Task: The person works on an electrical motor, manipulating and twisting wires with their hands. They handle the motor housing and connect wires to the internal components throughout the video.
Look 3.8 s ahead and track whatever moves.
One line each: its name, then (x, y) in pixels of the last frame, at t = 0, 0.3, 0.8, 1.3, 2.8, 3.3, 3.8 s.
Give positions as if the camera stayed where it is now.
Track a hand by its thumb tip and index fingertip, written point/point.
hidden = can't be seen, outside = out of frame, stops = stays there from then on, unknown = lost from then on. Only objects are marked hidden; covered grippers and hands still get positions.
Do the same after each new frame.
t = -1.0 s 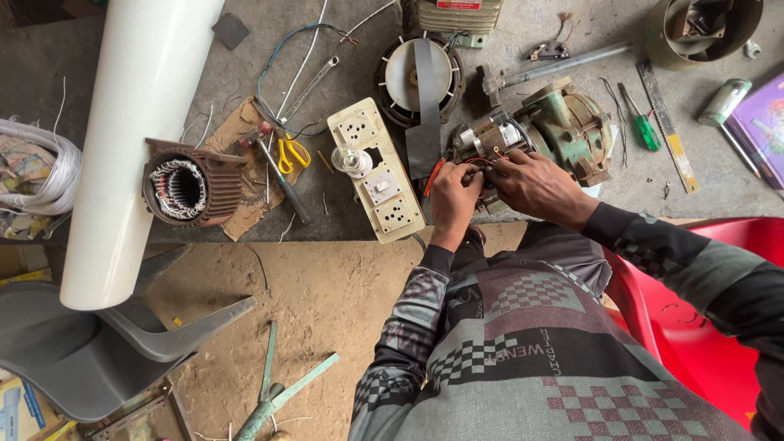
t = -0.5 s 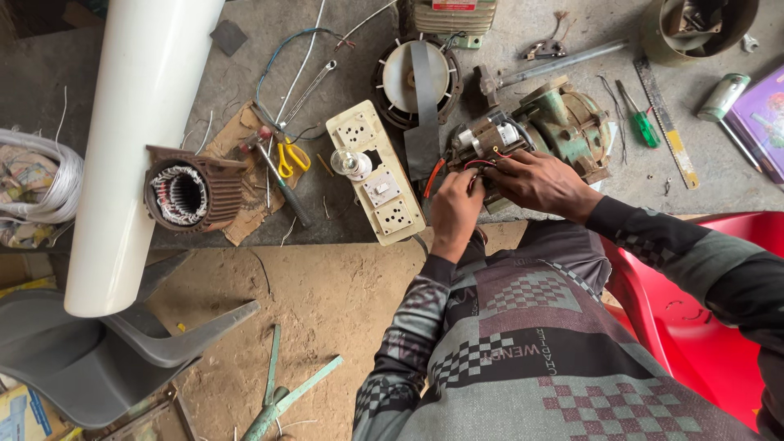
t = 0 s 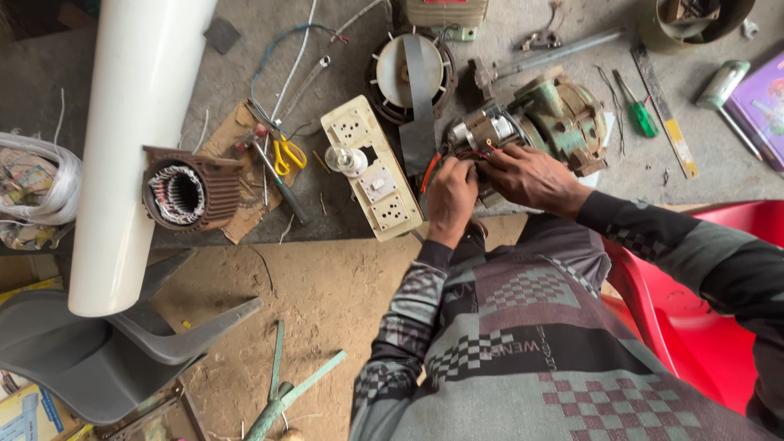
left hand: (472, 171)/(469, 164) (473, 176)/(472, 167) (470, 183)/(466, 172) (492, 204)/(478, 191) (465, 166)/(467, 172) (473, 167)/(469, 160) (476, 165)/(471, 159)
right hand: (493, 187)/(482, 162) (495, 190)/(488, 168) (492, 183)/(486, 162) (478, 168)/(485, 167) (477, 163)/(485, 158) (470, 164)/(456, 143) (491, 168)/(489, 159)

